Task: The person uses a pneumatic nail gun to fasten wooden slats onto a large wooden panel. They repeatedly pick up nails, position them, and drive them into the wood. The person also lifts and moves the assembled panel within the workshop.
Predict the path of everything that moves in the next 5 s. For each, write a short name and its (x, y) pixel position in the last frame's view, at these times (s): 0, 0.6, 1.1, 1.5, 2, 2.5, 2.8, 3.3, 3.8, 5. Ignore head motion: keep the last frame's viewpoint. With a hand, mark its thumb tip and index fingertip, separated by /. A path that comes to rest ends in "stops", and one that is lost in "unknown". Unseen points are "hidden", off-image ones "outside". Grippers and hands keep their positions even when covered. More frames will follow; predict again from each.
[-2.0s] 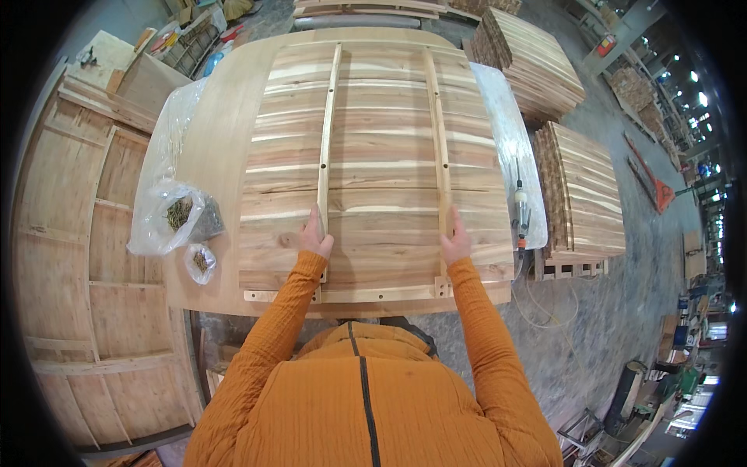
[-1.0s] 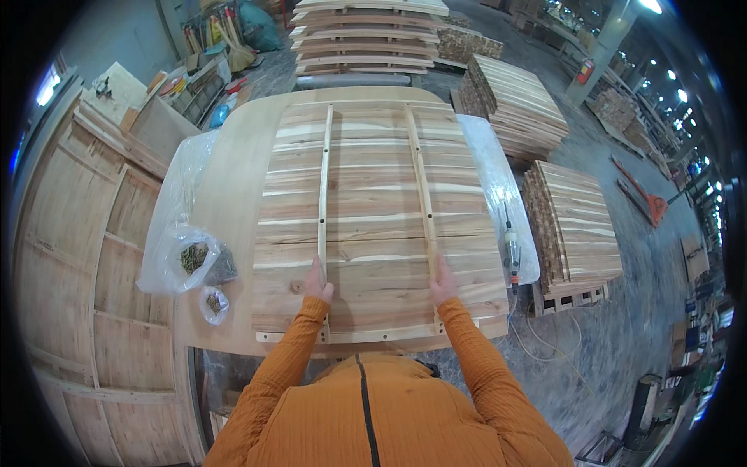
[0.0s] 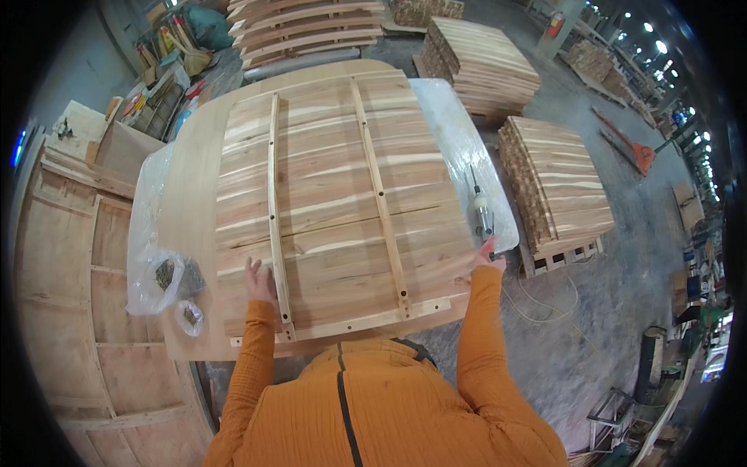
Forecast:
silver pneumatic screwdriver with orange collar and air hose: (482, 216) (494, 217) (500, 244) (492, 245) (469, 241) (475, 246) (472, 245) (467, 246) (484, 246) (485, 259)
handful of brass-colored screws: hidden hidden hidden hidden hidden hidden hidden (169, 283) (170, 281) (315, 260)
left hand: (262, 268)/(250, 257) (188, 322)/(187, 317) (167, 301)/(166, 297) (175, 264)/(172, 265) (178, 266)/(176, 266) (178, 269)/(179, 269) (168, 265)/(174, 264) (152, 275)/(156, 276) (154, 274)/(155, 274) (305, 235)/(319, 229)
right hand: (500, 249)/(493, 239) (521, 232)/(516, 230) (586, 195)/(573, 222) (532, 197)/(526, 204) (477, 220)/(484, 222) (489, 227)/(495, 225) (484, 228)/(491, 226) (474, 232)/(486, 225) (458, 246)/(472, 233) (442, 257)/(451, 229)

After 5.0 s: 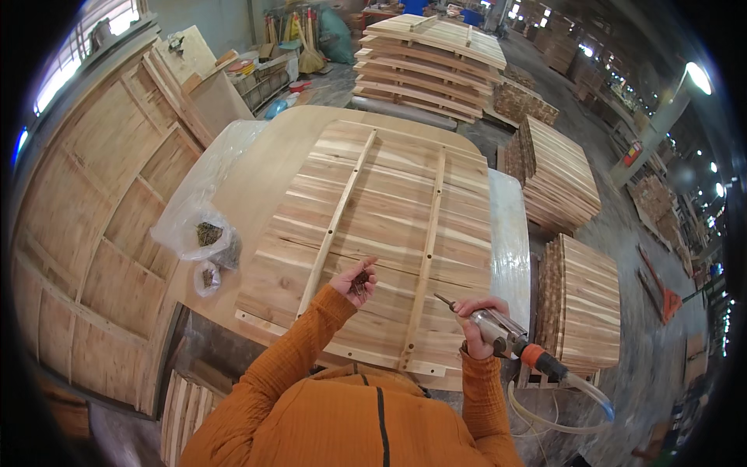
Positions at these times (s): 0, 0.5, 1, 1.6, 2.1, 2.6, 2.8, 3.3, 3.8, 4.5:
silver pneumatic screwdriver with orange collar and air hose: (500, 333) (441, 323) (388, 306) (338, 290) (356, 288) (363, 291) (365, 295) (386, 326) (458, 361) (463, 346)
handful of brass-colored screws: (358, 283) (350, 295) (323, 294) (301, 296) (212, 280) hidden hidden hidden hidden hidden
left hand: (361, 259)/(374, 260) (349, 280)/(356, 280) (326, 274)/(334, 274) (298, 277)/(307, 275) (211, 269)/(213, 273) (218, 280)/(219, 279) (215, 278)/(215, 278) (270, 281)/(274, 278) (376, 309)/(382, 305) (406, 348)/(419, 344)
right hand: (466, 321)/(483, 301) (404, 320)/(419, 294) (348, 306)/(369, 277) (310, 281)/(332, 257) (337, 278)/(360, 251) (342, 280)/(365, 256) (347, 283)/(369, 260) (360, 314)/(383, 291) (426, 349)/(446, 328) (432, 341)/(443, 321)

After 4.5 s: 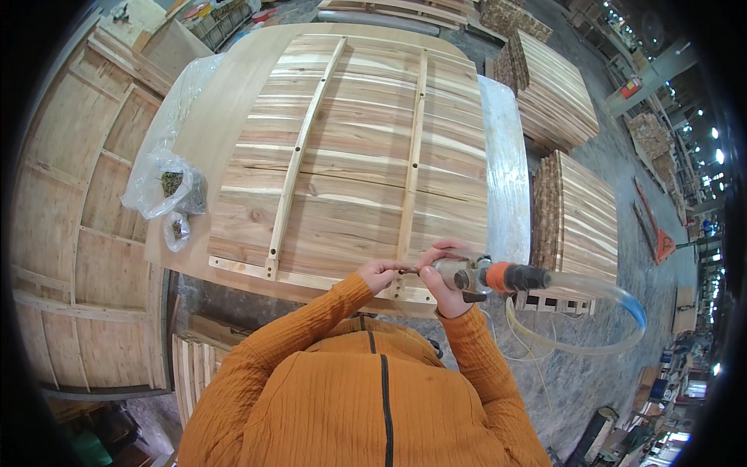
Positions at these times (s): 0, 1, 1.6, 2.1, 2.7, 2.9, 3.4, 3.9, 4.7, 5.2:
silver pneumatic screwdriver with orange collar and air hose: (462, 274) (427, 266) (456, 270) (374, 253) (295, 248) (291, 245) (329, 242) (463, 266) (478, 163) (450, 129)
handful of brass-colored screws: hidden hidden (339, 248) (292, 252) hidden hidden hidden hidden hidden (387, 181)
left hand: (396, 274)/(410, 268) (405, 230)/(398, 224) (340, 229)/(342, 231) (289, 229)/(290, 229) (186, 224)/(187, 225) (192, 227)/(192, 224) (214, 209)/(215, 207) (356, 203)/(360, 202) (410, 174)/(418, 172) (392, 166)/(398, 166)
right hand: (424, 269)/(436, 243) (400, 271)/(408, 248) (405, 262)/(420, 227) (327, 247)/(343, 210) (259, 235)/(281, 200) (261, 234)/(283, 201) (294, 232)/(317, 198) (415, 248)/(432, 222) (445, 155)/(458, 137) (425, 132)/(431, 122)

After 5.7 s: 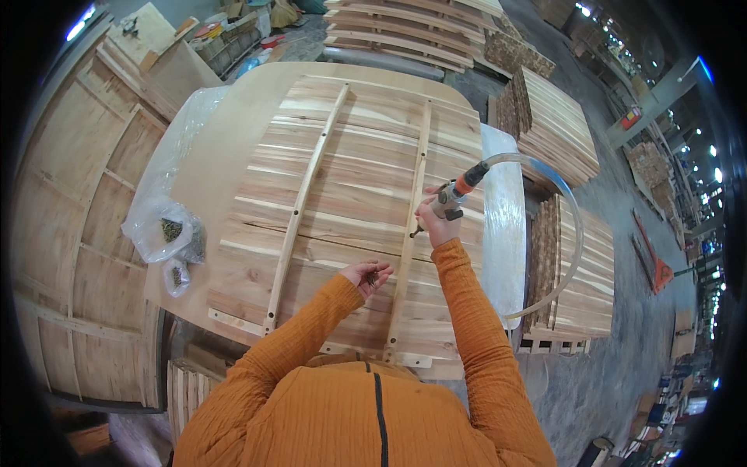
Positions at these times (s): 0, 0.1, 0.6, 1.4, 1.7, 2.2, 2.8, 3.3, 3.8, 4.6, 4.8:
silver pneumatic screwdriver with orange collar and air hose: (445, 202) (450, 205) (399, 300) (247, 292) (238, 279) (229, 271) (279, 288) (401, 322) (477, 307) (474, 221) (477, 151)
handful of brass-colored screws: (371, 278) (368, 280) (306, 286) (239, 279) (229, 274) hidden hidden hidden (346, 254) (381, 218) hidden
left hand: (373, 262)/(377, 260) (368, 263)/(372, 261) (305, 263)/(310, 266) (233, 258)/(235, 262) (225, 254)/(227, 258) (185, 268)/(189, 273) (183, 273)/(183, 272) (278, 257)/(279, 255) (364, 253)/(366, 249) (397, 214)/(397, 214) (423, 167)/(423, 168)
right hand: (422, 205)/(430, 192) (427, 206)/(435, 192) (353, 293)/(365, 258) (220, 286)/(229, 251) (214, 275)/(220, 242) (208, 264)/(220, 233) (252, 278)/(264, 244) (360, 308)/(378, 271) (440, 290)/(459, 264) (439, 208)/(455, 188) (449, 143)/(457, 130)

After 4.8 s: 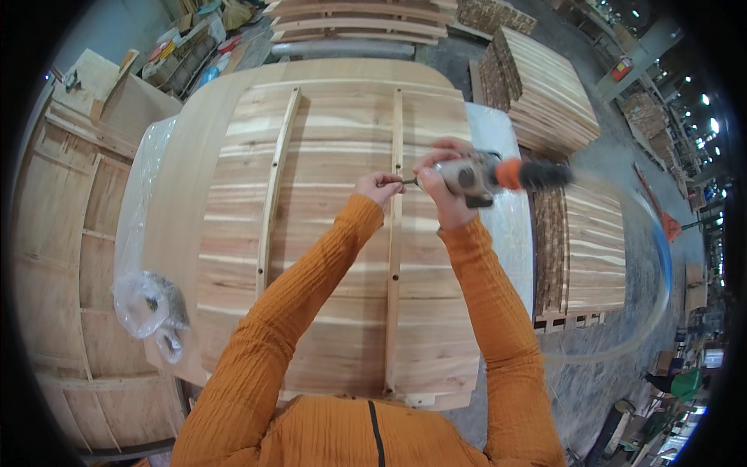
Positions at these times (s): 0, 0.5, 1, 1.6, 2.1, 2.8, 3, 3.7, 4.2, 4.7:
silver pneumatic screwdriver with orange collar and air hose: (467, 176) (438, 98) (418, 95) (425, 111) (423, 113) (468, 269) (477, 285) (490, 294) (494, 294) (495, 258)
handful of brass-colored screws: hidden hidden hidden (366, 214) (358, 219) (339, 233) (337, 234) (340, 234) (343, 231) hidden
left hand: (400, 185)/(401, 184) (399, 162)/(402, 163) (379, 166)/(380, 167) (372, 191)/(374, 193) (353, 198)/(364, 198) (327, 213)/(339, 212) (326, 215)/(336, 214) (324, 216)/(337, 212) (329, 208)/(338, 210) (355, 201)/(358, 196)
right hand: (425, 170)/(436, 148) (408, 111)/(413, 97) (395, 111)/(400, 106) (398, 126)/(405, 112) (397, 125)/(404, 113) (424, 255)/(444, 220) (432, 270)/(454, 230) (446, 279)/(469, 240) (454, 276)/(477, 242) (455, 242)/(477, 211)

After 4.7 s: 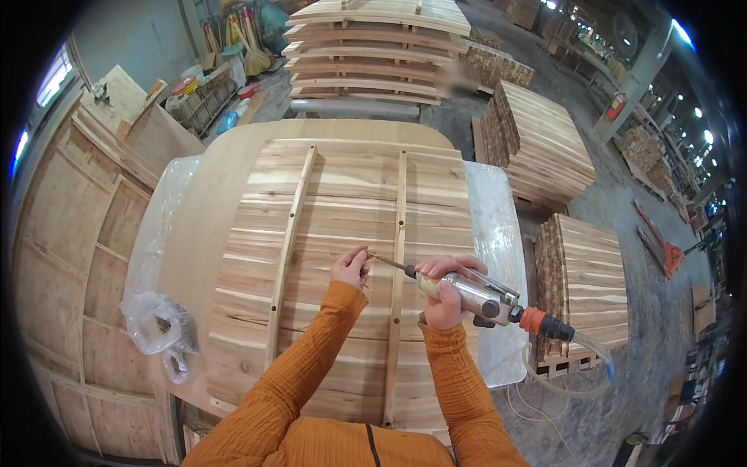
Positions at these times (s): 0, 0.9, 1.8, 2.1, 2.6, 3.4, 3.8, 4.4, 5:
silver pneumatic screwdriver with orange collar and air hose: (479, 297) (439, 103) (417, 96) (426, 102) (456, 245) (295, 448) (241, 436) (271, 448) outside
handful of brass-colored screws: hidden hidden hidden (374, 198) (347, 261) hidden hidden hidden hidden
left hand: (363, 252)/(366, 247) (402, 161)/(407, 149) (377, 163)/(380, 160) (367, 188)/(371, 185) (347, 241)/(349, 241) (246, 369)/(251, 362) (185, 360)/(184, 355) (183, 357)/(181, 353) (238, 377)/(241, 371)
right hand: (444, 284)/(463, 258) (413, 110)/(417, 103) (402, 108)/(404, 106) (406, 109)/(410, 102) (419, 241)/(431, 208) (259, 425)/(268, 394) (210, 415)/(221, 392) (237, 430)/(247, 409) (240, 458)/(244, 438)

